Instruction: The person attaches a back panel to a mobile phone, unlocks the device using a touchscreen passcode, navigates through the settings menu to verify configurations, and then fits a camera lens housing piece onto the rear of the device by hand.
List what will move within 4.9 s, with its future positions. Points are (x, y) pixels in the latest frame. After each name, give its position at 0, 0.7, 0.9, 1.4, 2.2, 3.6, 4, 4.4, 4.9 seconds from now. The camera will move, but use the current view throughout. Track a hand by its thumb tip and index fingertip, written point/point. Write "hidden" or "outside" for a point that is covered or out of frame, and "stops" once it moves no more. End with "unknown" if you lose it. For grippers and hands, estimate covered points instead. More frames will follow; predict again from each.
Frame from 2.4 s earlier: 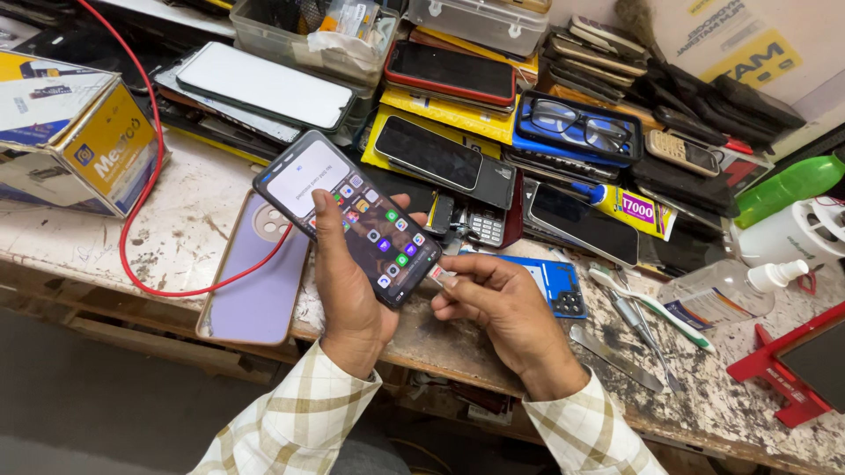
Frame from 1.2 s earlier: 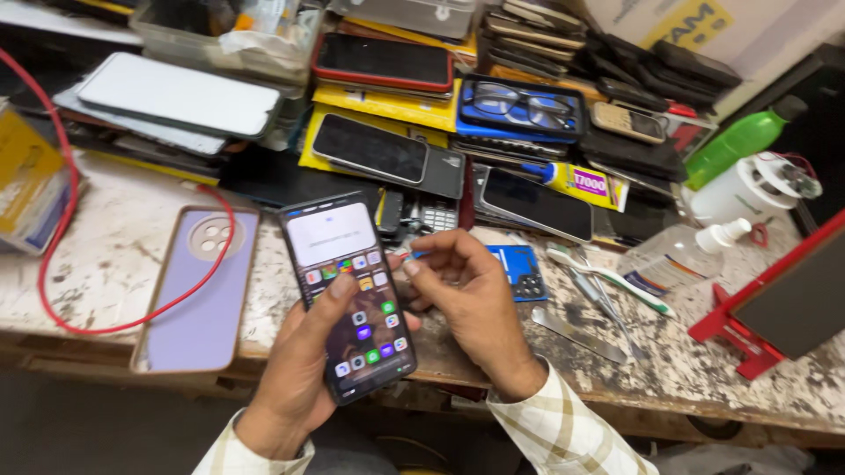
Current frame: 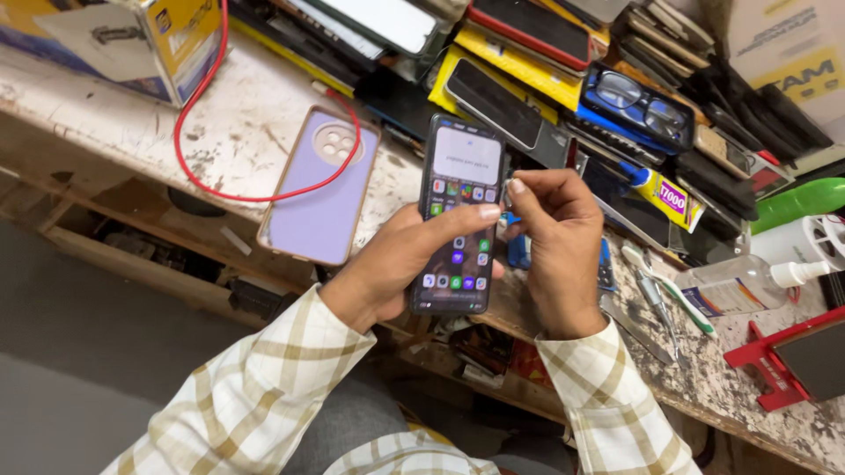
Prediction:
black touchscreen smartphone: (458, 215) (472, 225) (472, 226) (475, 232) (475, 219) (475, 196) (478, 192) (481, 190) (489, 207)
SIM card tray: (510, 211) (519, 213) (521, 211) (517, 213) (545, 223) (536, 261) (535, 264) (532, 269) (543, 279)
left hand: (486, 211)/(504, 217) (500, 219)/(517, 224) (500, 219)/(520, 217) (502, 228)/(516, 225) (479, 181)/(517, 194) (444, 145)/(504, 158) (449, 144)/(508, 157) (463, 148)/(512, 155) (459, 154)/(516, 167)
right hand: (519, 183)/(521, 181) (533, 208)/(533, 200) (538, 211)/(532, 198) (525, 218)/(526, 206) (560, 222)/(556, 213) (550, 273)/(549, 268) (549, 276)/(547, 272) (543, 276)/(544, 271) (552, 281)/(550, 244)

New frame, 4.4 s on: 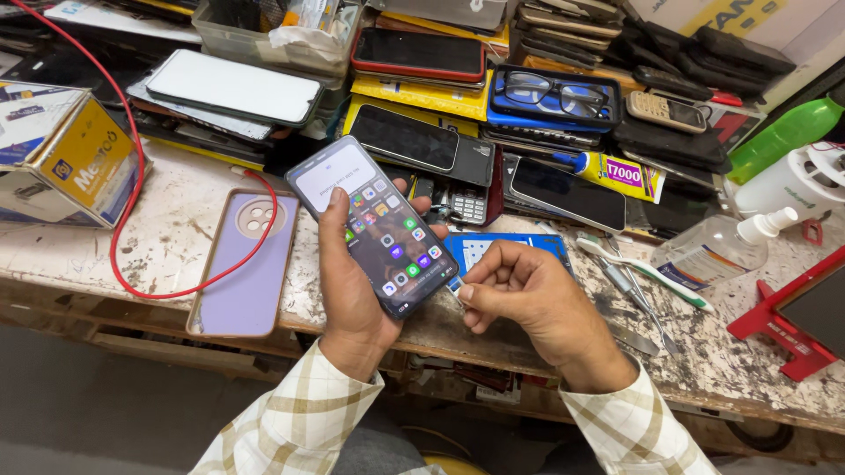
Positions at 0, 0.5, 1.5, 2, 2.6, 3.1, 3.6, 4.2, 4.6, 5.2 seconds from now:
black touchscreen smartphone: (372, 226) (388, 239) (468, 258) (476, 236) (447, 225) stops
left hand: (332, 195)/(400, 183) (336, 200)/(409, 192) (372, 253)/(452, 255) (406, 218)/(505, 236) (383, 212)/(476, 219) (383, 210)/(479, 214) (382, 211)/(477, 213) (384, 212)/(475, 213) stops
right hand: (465, 292)/(470, 285) (469, 297)/(463, 258) (557, 230)/(536, 212) (546, 214)/(552, 176) (452, 367)/(453, 308) (477, 378)/(469, 317) (468, 397)/(464, 330) (452, 394)/(450, 319) (444, 394)/(445, 309) (453, 398)/(449, 327)

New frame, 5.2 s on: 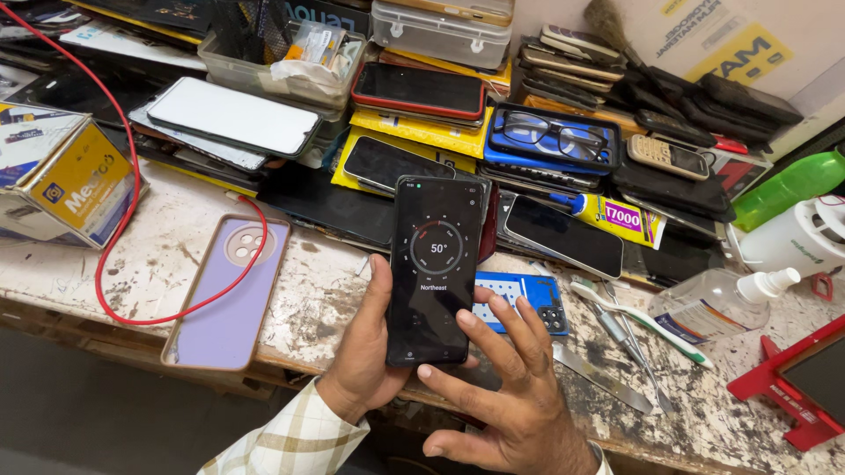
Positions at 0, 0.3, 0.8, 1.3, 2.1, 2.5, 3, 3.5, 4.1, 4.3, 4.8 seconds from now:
black touchscreen smartphone: (436, 270) (436, 273) (434, 272) (432, 273) (436, 273) (445, 280) stops
left hand: (370, 259)/(457, 261) (371, 259)/(459, 272) (368, 257)/(461, 267) (367, 256)/(462, 266) (372, 254)/(463, 270) (385, 262)/(471, 272) (385, 264)/(473, 280) (384, 263)/(467, 272) (391, 265)/(476, 272) (389, 263)/(479, 277) (383, 263)/(470, 273)
right hand: (424, 455)/(425, 378) (426, 434)/(440, 345) (437, 445)/(446, 354) (440, 443)/(447, 356) (439, 433)/(449, 346) (441, 352)/(476, 237) (448, 422)/(480, 325) (446, 423)/(465, 327) (443, 365)/(489, 255) (457, 390)/(505, 285) (441, 423)/(468, 332)

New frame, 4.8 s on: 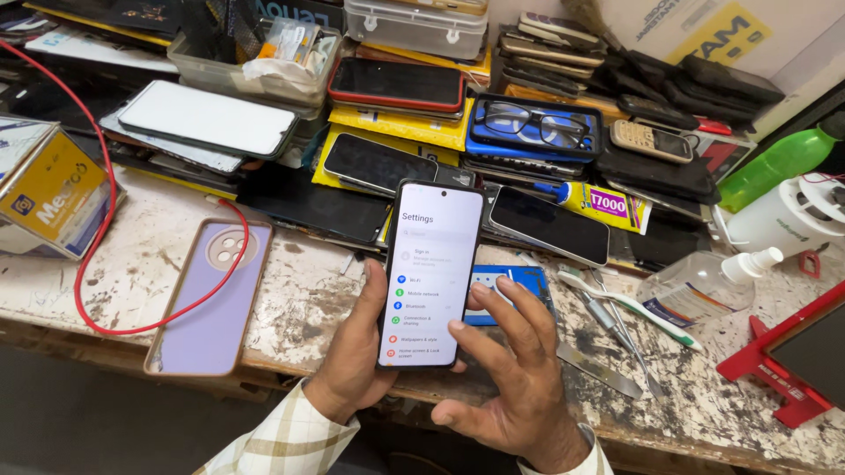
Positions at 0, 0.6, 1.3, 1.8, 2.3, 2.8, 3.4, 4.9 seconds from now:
right hand: (429, 419)/(453, 326) (434, 404)/(464, 301) (432, 432)/(443, 344) (434, 425)/(447, 332) (436, 423)/(450, 330) (434, 420)/(450, 325) (435, 421)/(445, 338) (433, 413)/(448, 327)

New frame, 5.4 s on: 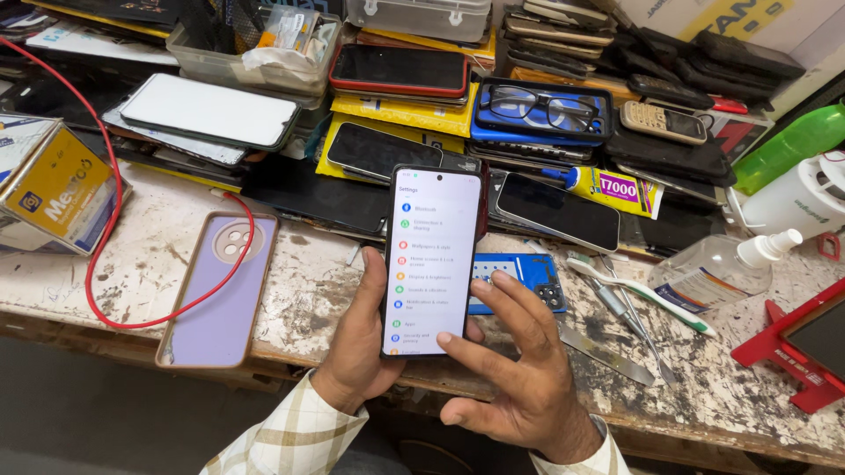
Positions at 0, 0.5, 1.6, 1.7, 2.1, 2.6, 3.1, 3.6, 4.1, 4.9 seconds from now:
left hand: (363, 251)/(454, 255) (366, 251)/(458, 248) (366, 251)/(460, 247) (367, 251)/(460, 247) (366, 251)/(458, 249) (365, 253)/(460, 253) (369, 253)/(463, 264) (376, 257)/(469, 270) (372, 253)/(468, 260) (370, 253)/(466, 255)
right hand: (440, 420)/(445, 341) (437, 400)/(457, 311) (436, 394)/(447, 318) (436, 389)/(452, 307) (435, 393)/(453, 303) (435, 387)/(461, 293) (439, 387)/(471, 287) (434, 380)/(465, 281) (452, 385)/(486, 281) (447, 375)/(486, 266)

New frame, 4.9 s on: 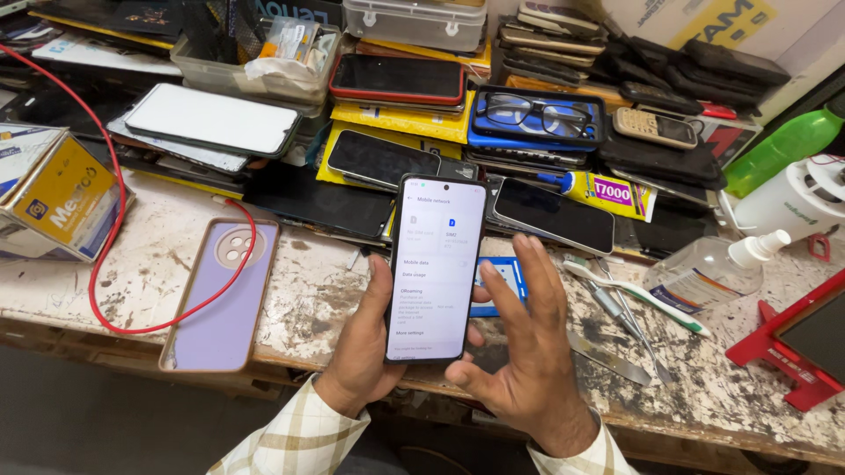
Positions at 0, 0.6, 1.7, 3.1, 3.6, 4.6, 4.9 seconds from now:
right hand: (447, 374)/(484, 267) (454, 371)/(497, 265) (457, 384)/(493, 282) (452, 389)/(481, 286) (456, 423)/(461, 336) (457, 413)/(463, 326) (457, 408)/(470, 320)

